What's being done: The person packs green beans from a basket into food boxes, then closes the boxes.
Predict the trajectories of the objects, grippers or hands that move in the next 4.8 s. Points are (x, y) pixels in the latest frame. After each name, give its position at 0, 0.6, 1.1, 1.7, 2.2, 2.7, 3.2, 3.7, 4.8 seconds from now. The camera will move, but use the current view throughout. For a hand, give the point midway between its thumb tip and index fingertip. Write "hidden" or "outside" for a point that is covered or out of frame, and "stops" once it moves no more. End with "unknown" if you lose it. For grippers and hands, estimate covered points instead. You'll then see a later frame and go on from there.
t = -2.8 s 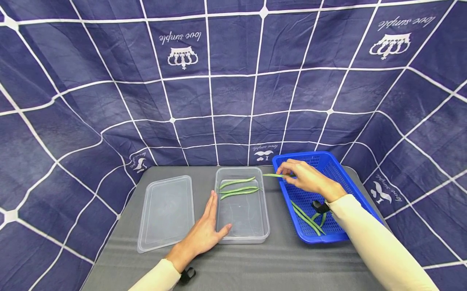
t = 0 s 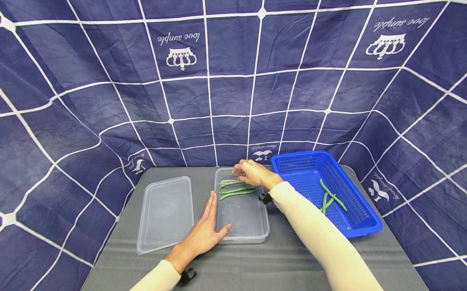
green bean: (310, 216) (310, 216) (310, 216) (310, 216) (310, 216) (310, 216) (317, 219) (315, 217) (312, 204)
right hand: (233, 178) (236, 178) (248, 177) (273, 180) (287, 189) (291, 202) (293, 209) (296, 209) (298, 198)

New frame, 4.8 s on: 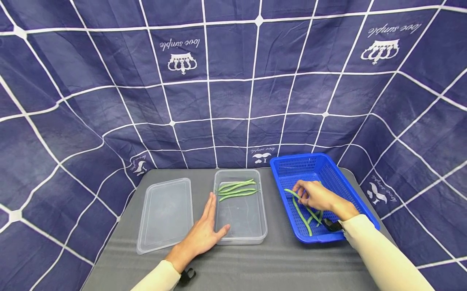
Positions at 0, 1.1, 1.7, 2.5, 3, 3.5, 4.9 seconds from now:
green bean: (303, 201) (277, 190) (258, 188) (239, 189) (235, 192) (234, 195) (238, 199)
right hand: (296, 200) (273, 191) (256, 190) (234, 191) (228, 192) (228, 193) (276, 189)

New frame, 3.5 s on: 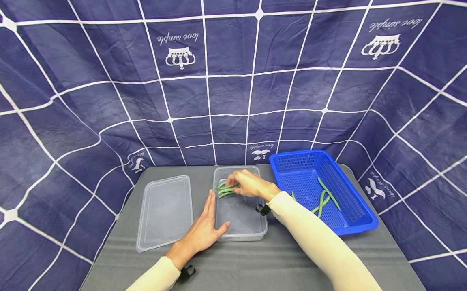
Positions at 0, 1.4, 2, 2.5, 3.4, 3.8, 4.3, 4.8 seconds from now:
green bean: (293, 195) (293, 195) (293, 195) (303, 210) (304, 207) (303, 201) (295, 189) (280, 184)
right hand: (227, 190) (276, 186) (291, 196) (292, 208) (293, 205) (295, 195) (292, 190) (278, 188)

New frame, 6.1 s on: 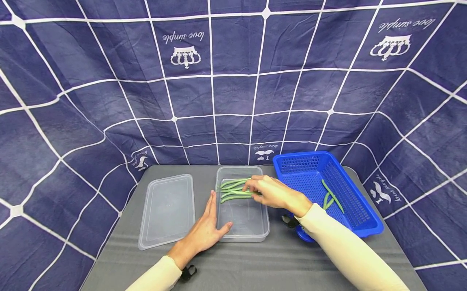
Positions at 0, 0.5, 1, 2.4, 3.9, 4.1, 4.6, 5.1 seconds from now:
green bean: (245, 192) (238, 193) (238, 193) (240, 207) stops
green bean: (333, 196) (333, 196) (333, 196) (333, 196) (333, 196) (333, 196) (328, 196) (322, 199)
right hand: (246, 196) (236, 196) (235, 196) (253, 193) (317, 192) (318, 192) (317, 195) (319, 196)

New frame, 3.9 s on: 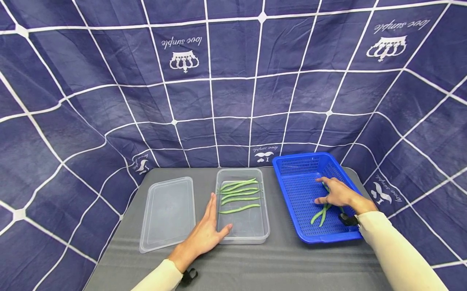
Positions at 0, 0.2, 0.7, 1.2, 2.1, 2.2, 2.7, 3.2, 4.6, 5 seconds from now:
green bean: (327, 189) (327, 189) (320, 196) (317, 198) (311, 191) (310, 191) (306, 185) (294, 182) (261, 186) (250, 188)
right hand: (317, 193) (317, 193) (317, 196) (318, 197) (315, 197) (314, 196) (308, 189) (295, 186) (263, 189) (253, 191)

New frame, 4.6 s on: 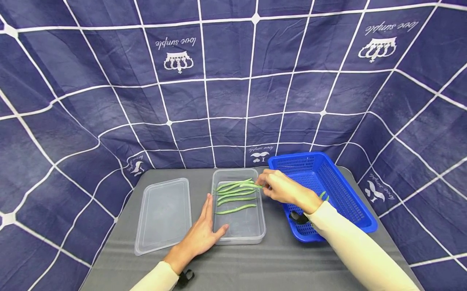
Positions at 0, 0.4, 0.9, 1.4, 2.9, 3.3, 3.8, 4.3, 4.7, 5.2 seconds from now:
green bean: (256, 186) (246, 188) (237, 191) (233, 196) (236, 203) stops
green bean: (322, 195) (322, 195) (322, 195) (322, 195) (322, 195) (322, 195) (322, 195) (322, 195) (319, 209) (319, 210)
right hand: (258, 189) (248, 191) (238, 194) (232, 197) (258, 193) (277, 191) (300, 201) (317, 211) (320, 210) (321, 211)

